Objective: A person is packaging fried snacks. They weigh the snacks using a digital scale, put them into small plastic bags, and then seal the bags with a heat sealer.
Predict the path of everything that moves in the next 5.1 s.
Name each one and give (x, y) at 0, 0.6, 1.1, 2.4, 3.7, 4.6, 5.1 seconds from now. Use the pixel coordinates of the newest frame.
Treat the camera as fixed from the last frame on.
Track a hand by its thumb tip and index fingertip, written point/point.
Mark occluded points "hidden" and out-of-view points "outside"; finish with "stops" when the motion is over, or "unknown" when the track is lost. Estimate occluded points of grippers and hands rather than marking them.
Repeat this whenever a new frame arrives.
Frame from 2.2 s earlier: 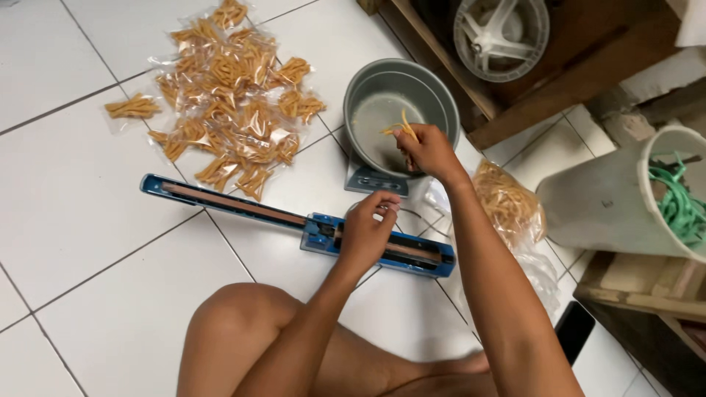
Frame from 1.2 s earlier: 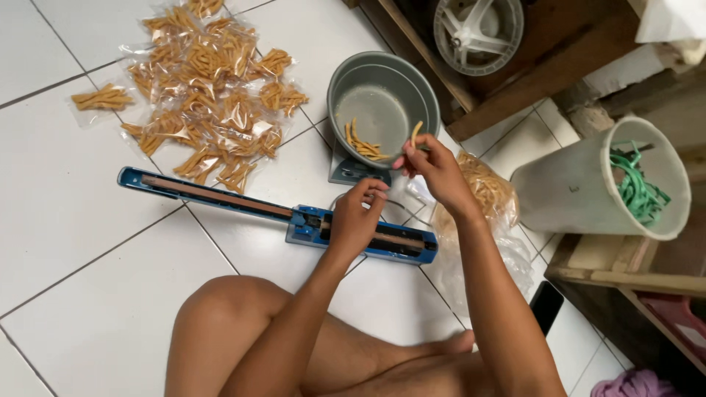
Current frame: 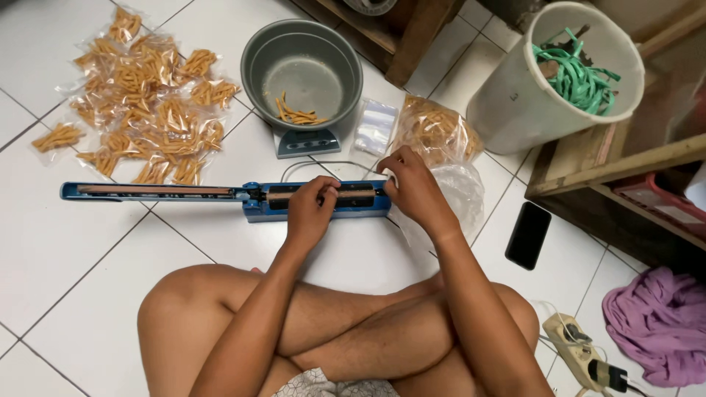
small clear plastic bag: hidden hidden (367, 141) (343, 220) (342, 236) (347, 235) (337, 222)
left hand: (331, 190)/(339, 187) (326, 177)/(334, 172) (327, 179)/(334, 174) (350, 200)/(354, 198) (330, 211)/(336, 200) (362, 256)/(355, 239) (329, 203)/(329, 212)
right hand: (390, 182)/(379, 173) (368, 156)/(368, 148) (368, 153)/(367, 151) (361, 201)/(361, 200) (366, 222)/(357, 222) (336, 224)/(331, 241) (358, 203)/(348, 212)

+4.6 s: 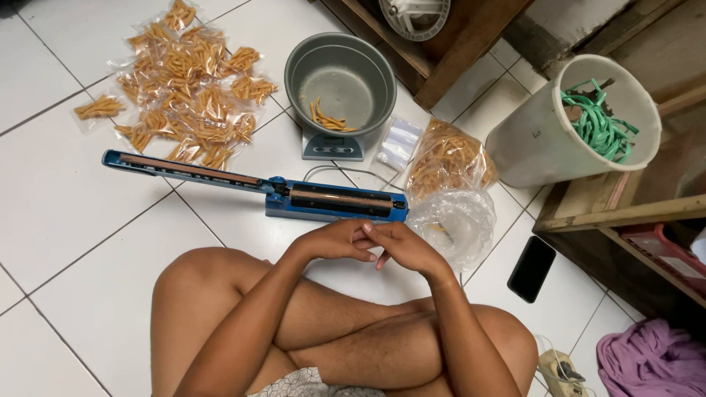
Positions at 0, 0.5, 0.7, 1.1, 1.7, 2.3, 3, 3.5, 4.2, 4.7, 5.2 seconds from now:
small clear plastic bag: (366, 237) (358, 223) (359, 221) (354, 223) (346, 157) (309, 124) (310, 130) (318, 133) (319, 132) (303, 131) (309, 134)
small bunch of fried snack sticks: (333, 122) (333, 122) (333, 122) (333, 122) (333, 122) (327, 113) (326, 98) (324, 83) (308, 115) (300, 131) (308, 134)
left hand: (378, 260)/(371, 243) (351, 205)/(348, 214) (348, 212)/(346, 205) (374, 250)/(367, 207) (352, 188)/(349, 171) (328, 138)/(318, 129) (331, 145)/(319, 132) (332, 150)/(324, 134) (339, 154)/(332, 128) (325, 140)/(315, 128) (333, 142)/(322, 131)
right hand: (360, 224)/(350, 241) (385, 207)/(372, 216) (387, 205)/(370, 214) (371, 219)/(361, 227) (371, 135)/(367, 129) (334, 130)/(329, 114) (333, 103)/(330, 93) (344, 89)/(337, 75) (326, 109)/(318, 104) (344, 111)/(338, 100) (341, 118)/(342, 111)

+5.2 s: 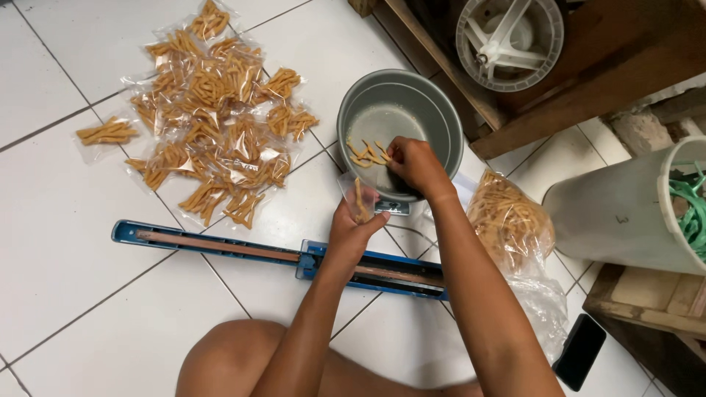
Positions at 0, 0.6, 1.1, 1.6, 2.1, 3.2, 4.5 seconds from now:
small clear plastic bag: (360, 198) (357, 195) (365, 197) (374, 197) (376, 197) (383, 205) (381, 212)
small bunch of fried snack sticks: (360, 201) (355, 196) (359, 203) (365, 210) (367, 211) (375, 211) (379, 218)
handful of fried snack sticks: (370, 154) (367, 164) (386, 168) (383, 167) (378, 170) (384, 199) (384, 211)
left hand: (389, 214)/(374, 195) (385, 209)/(369, 192) (385, 218)/(372, 196) (391, 227)/(380, 203) (399, 225)/(382, 191) (401, 228)/(391, 197) (398, 230)/(391, 210)
right hand: (388, 166)/(390, 158) (362, 174)/(358, 162) (386, 157)/(381, 155) (382, 162)/(377, 155) (386, 159)/(375, 156) (395, 191)/(388, 188) (392, 247)/(400, 242)

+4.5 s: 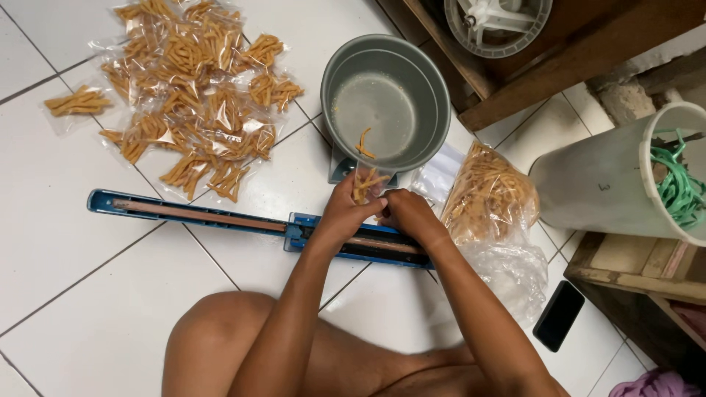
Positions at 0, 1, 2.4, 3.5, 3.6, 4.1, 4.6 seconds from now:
small clear plastic bag: (370, 185) (366, 180) (371, 182) (362, 176) (368, 181) (407, 271) (424, 307)
small bunch of fried snack sticks: (366, 189) (362, 183) (368, 187) (360, 182) (365, 186) (402, 270) (423, 311)
handful of fried snack sticks: (372, 183) (366, 176) (373, 182) (363, 178) (369, 182) (406, 269) (426, 311)
left hand: (386, 201)/(378, 181) (385, 195)/(376, 169) (386, 206)/(379, 176) (382, 193)/(375, 168) (387, 201)/(383, 177) (428, 307)/(441, 270) (437, 299)/(442, 287)
right hand: (381, 221)/(389, 216) (382, 209)/(381, 193) (402, 125)/(405, 110) (375, 148)/(367, 138) (388, 148)/(381, 130) (433, 261)/(429, 252) (442, 299)/(445, 290)

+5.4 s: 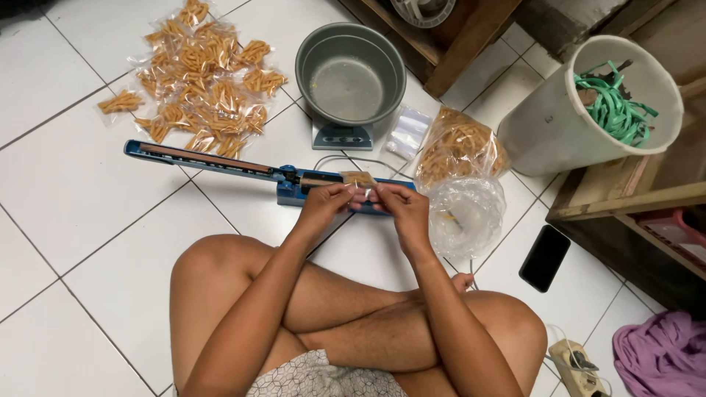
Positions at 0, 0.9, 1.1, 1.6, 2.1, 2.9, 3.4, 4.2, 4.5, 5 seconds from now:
blue heat sealer: (297, 185) (297, 185) (297, 185) (297, 185) (297, 185) (297, 185) (294, 179) (343, 190) stops
small clear plastic bag: (359, 186) (357, 174) (349, 172) (348, 171) (347, 168) (325, 180) (341, 171) (343, 165) stops
small bunch of fried snack sticks: (357, 179) (358, 168) (349, 167) stops
handful of fried snack sticks: (360, 179) (360, 168) (351, 167) (349, 166) (349, 162) (344, 163) (342, 164) (345, 164) stops
left hand: (356, 189)/(361, 187) (365, 225)/(355, 187) (367, 227)/(359, 186) (366, 232)/(362, 191) (366, 236)/(355, 192) (354, 236)/(349, 202) (353, 245)/(342, 205) (358, 240)/(348, 195) stops
right hand: (380, 189)/(377, 186) (362, 199)/(357, 185) (378, 183)/(376, 171) (353, 175)/(350, 157) (350, 182)/(354, 169) (324, 174)/(313, 160) (248, 158)/(257, 139) (385, 171)/(379, 177) stops

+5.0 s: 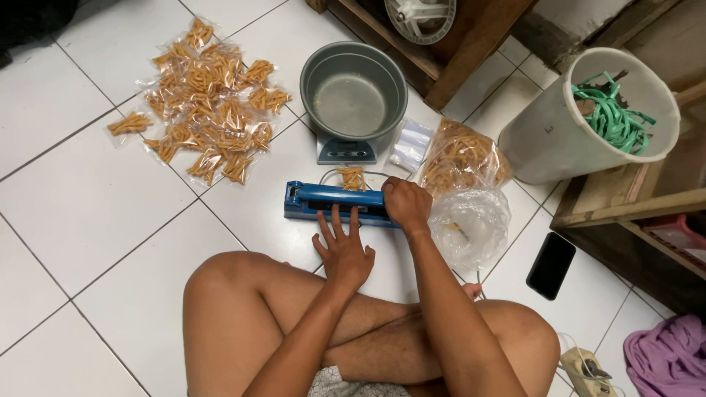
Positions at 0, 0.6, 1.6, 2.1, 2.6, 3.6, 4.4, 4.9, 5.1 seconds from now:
blue heat sealer: (345, 202) (345, 201) (291, 198) (303, 198) stops
small clear plastic bag: (352, 179) (350, 179) (342, 186) (346, 182) (350, 217) (355, 213) (367, 215) (348, 210) (354, 229)
small bunch of fried snack sticks: (352, 178) (350, 178) (342, 181) (345, 179) (351, 218) (355, 214) (367, 214) (350, 211) (354, 230)
handful of fried snack sticks: (354, 178) (352, 178) (343, 181) (347, 179) (353, 218) (357, 214) (369, 214) (352, 210) (356, 230)
left hand: (366, 249)/(354, 211) (364, 249)/(353, 210) (346, 262)/(343, 226) (361, 238)/(344, 207) (329, 204)/(354, 213) (354, 203)/(358, 205) (370, 223)/(367, 207) (351, 217)/(336, 202) (368, 226)/(360, 220)
right hand: (392, 185)/(384, 191) (390, 185)/(382, 190) (248, 189)/(241, 172) (343, 193)/(354, 159) (352, 186)/(348, 180) (390, 211)/(388, 199) (381, 211)/(377, 204) (367, 194)/(361, 189) (356, 209)/(362, 194)

